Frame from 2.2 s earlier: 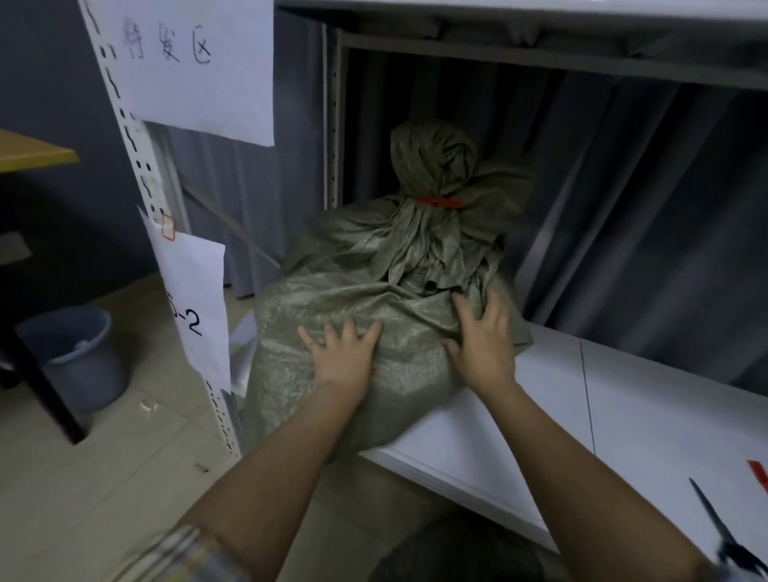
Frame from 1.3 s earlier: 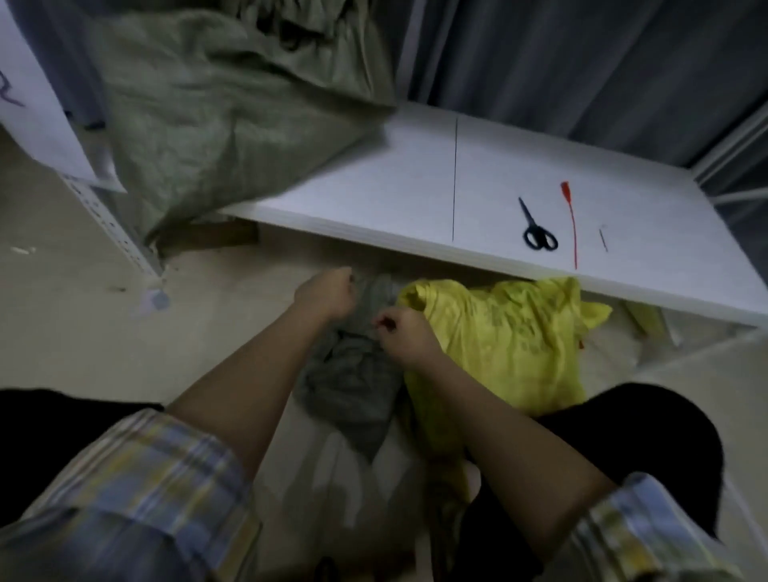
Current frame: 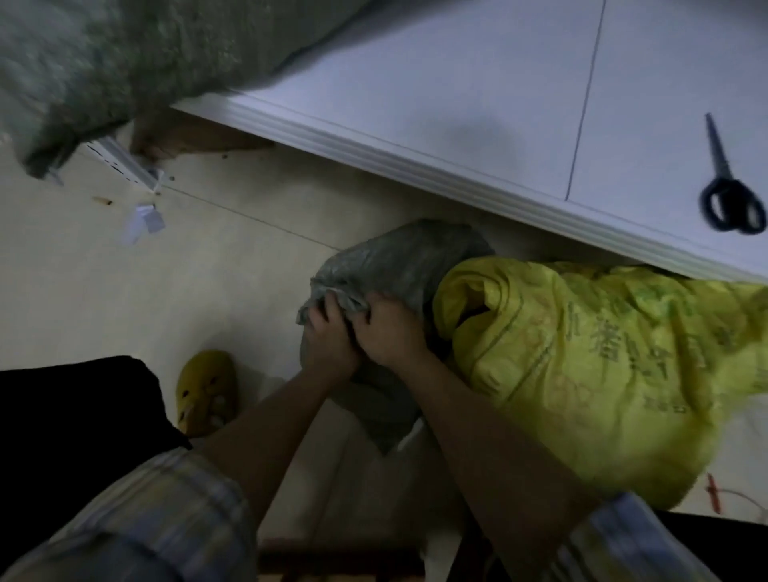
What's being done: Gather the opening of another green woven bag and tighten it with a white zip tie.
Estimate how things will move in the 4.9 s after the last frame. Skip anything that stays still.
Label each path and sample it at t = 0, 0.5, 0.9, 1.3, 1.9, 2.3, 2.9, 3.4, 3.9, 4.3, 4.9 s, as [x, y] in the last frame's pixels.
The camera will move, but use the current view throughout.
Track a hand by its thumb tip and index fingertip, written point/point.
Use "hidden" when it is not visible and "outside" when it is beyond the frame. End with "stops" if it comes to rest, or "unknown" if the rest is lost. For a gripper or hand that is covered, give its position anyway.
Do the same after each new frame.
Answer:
smaller gray-green woven bag with white label: [390, 318] [342, 431] [271, 446] [180, 462] [386, 387] [472, 560] outside outside [348, 556] [388, 498] [529, 292]
left hand: [372, 337]/[338, 294] [361, 293]/[372, 289] unknown
right hand: [358, 305]/[363, 307] [475, 211]/[456, 267] unknown

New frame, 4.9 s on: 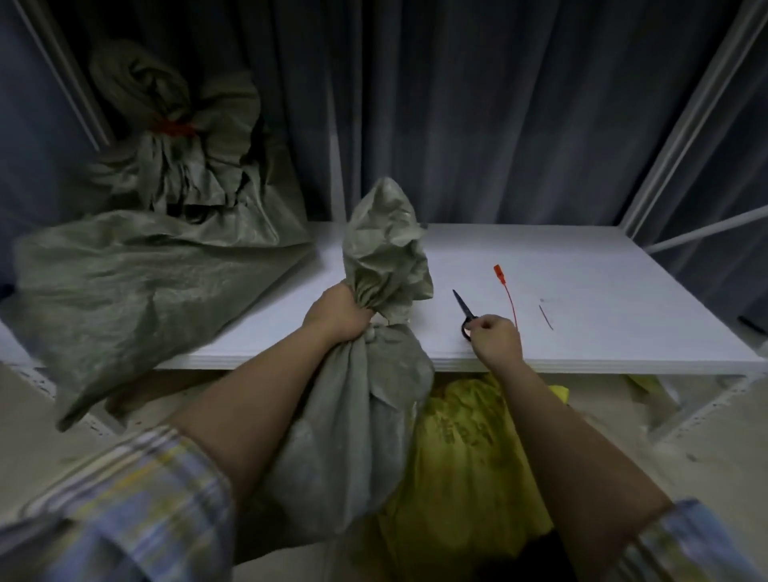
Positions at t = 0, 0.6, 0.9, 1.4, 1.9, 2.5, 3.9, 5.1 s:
smaller gray-green woven bag with white label: [354, 402] [283, 465] [220, 550] outside [236, 545] [282, 500] [377, 307] [209, 537]
left hand: [382, 303]/[371, 297] [347, 375]/[344, 339] [302, 434]/[304, 369] [247, 444]/[245, 416] [271, 417]/[272, 382] [324, 377]/[295, 354] [414, 258]/[418, 237] [273, 449]/[274, 403]
right hand: [475, 327]/[463, 325] [348, 321]/[374, 255] [262, 447]/[177, 363] [246, 430]/[252, 413] [278, 407]/[281, 377] [333, 400]/[320, 389] [530, 314]/[529, 307] [283, 379]/[270, 376]

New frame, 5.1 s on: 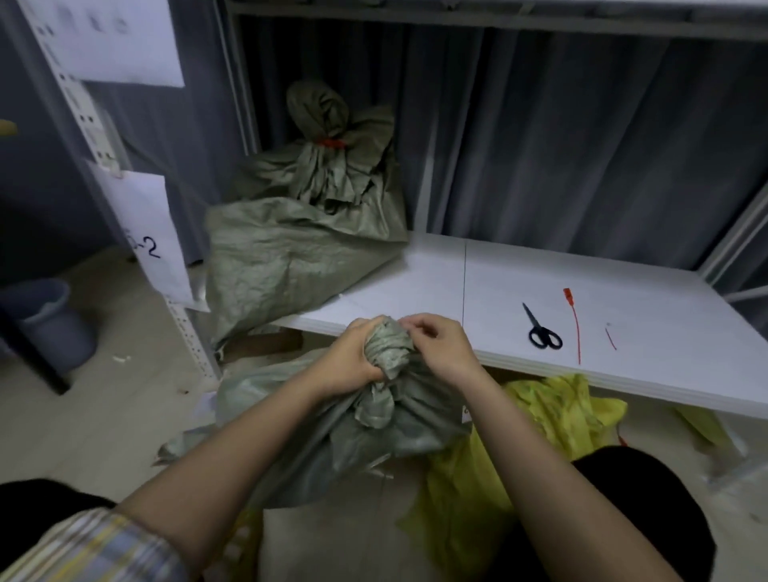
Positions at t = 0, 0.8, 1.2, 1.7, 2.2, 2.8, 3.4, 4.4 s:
smaller gray-green woven bag with white label: [348, 420] [346, 440] [339, 453] [310, 433] [362, 351] [406, 359] [486, 431] [476, 408]
left hand: [400, 368]/[401, 339] [371, 405]/[364, 374] [367, 400]/[350, 373] [332, 363]/[318, 344] [397, 276]/[392, 251] [451, 293]/[450, 267] [526, 370]/[516, 345] [492, 338]/[497, 338]
right hand: [407, 325]/[396, 323] [391, 387]/[380, 376] [382, 378]/[371, 378] [352, 341]/[338, 336] [421, 254]/[410, 244] [484, 266]/[474, 258] [541, 365]/[531, 357] [505, 347]/[500, 347]

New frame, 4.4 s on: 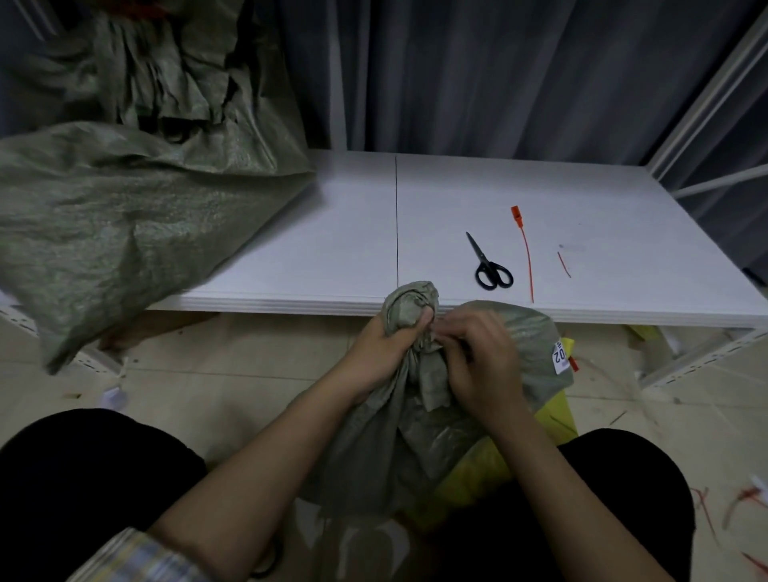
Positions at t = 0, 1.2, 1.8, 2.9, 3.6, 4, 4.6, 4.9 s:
smaller gray-green woven bag with white label: [414, 414] [412, 410] [417, 411] [424, 421] [420, 429] [425, 423] stops
white zip tie: hidden [406, 324] [413, 327] [421, 347] [424, 345] [435, 344] [428, 345] [427, 345]
left hand: [428, 311]/[435, 308] [417, 343]/[435, 327] [425, 336]/[430, 326] [420, 354]/[424, 338] [419, 348]/[425, 330] [429, 341]/[421, 327] [424, 343]/[415, 314] [424, 346]/[419, 321]
right hand: [445, 327]/[439, 325] [431, 319]/[428, 318] [433, 331]/[416, 318] [426, 354]/[429, 349] [425, 344]/[430, 351] [442, 347]/[444, 349] [433, 344]/[436, 347] [436, 345]/[435, 351]

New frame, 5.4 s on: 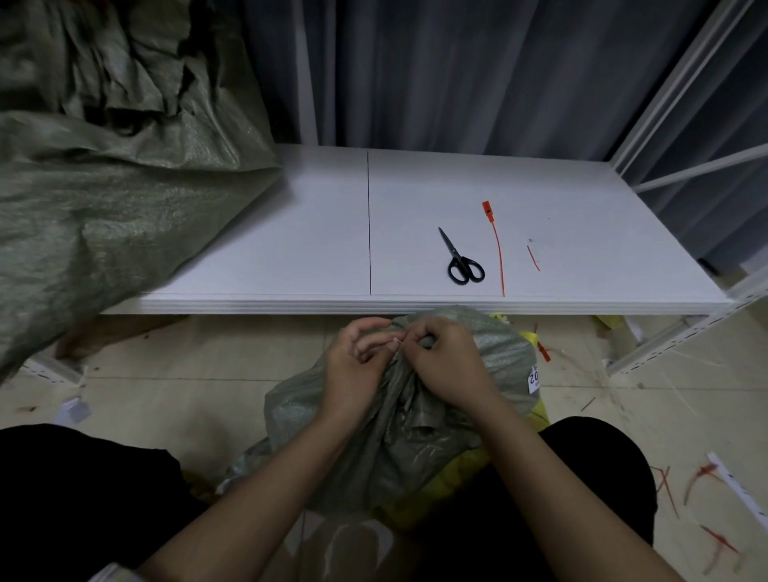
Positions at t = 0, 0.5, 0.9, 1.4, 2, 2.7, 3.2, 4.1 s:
left hand: [395, 344]/[391, 326] [395, 342]/[397, 323] [393, 339]/[385, 316] [397, 341]/[402, 328] [393, 343]/[395, 328] [393, 346]/[393, 338] [397, 339]/[400, 332] [400, 352]/[391, 349]
right hand: [409, 339]/[405, 350] [409, 341]/[402, 349] [405, 341]/[404, 347] [403, 346]/[403, 349] [404, 345]/[402, 343] [401, 352]/[403, 348] [399, 349]/[403, 344] [394, 354]/[405, 341]

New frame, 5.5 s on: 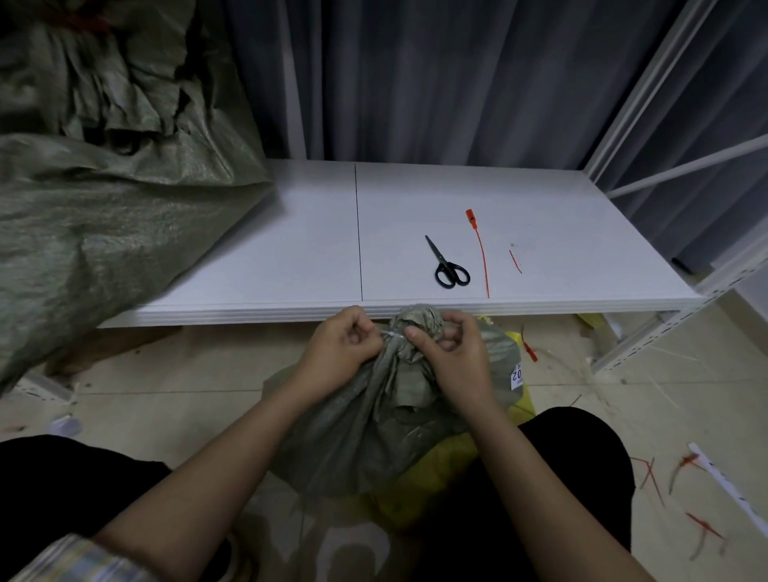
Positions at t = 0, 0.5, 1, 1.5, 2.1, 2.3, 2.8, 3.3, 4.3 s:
white zip tie: [391, 334] [389, 324] [383, 319] [392, 319] hidden hidden hidden [412, 340] [401, 333]
left hand: [378, 341]/[370, 341] [375, 324]/[368, 330] [374, 321]/[369, 325] [391, 326]/[383, 329] [417, 335]/[409, 337] [408, 333]/[404, 335] [432, 309]/[414, 328] [396, 299]/[392, 307] [414, 298]/[392, 302]
right hand: [407, 331]/[439, 316] [401, 343]/[445, 302] [416, 328]/[440, 280] [403, 322]/[399, 317] [406, 328]/[399, 318] [410, 330]/[413, 326] [414, 339]/[413, 339] [424, 339]/[423, 348] [419, 334]/[416, 343]

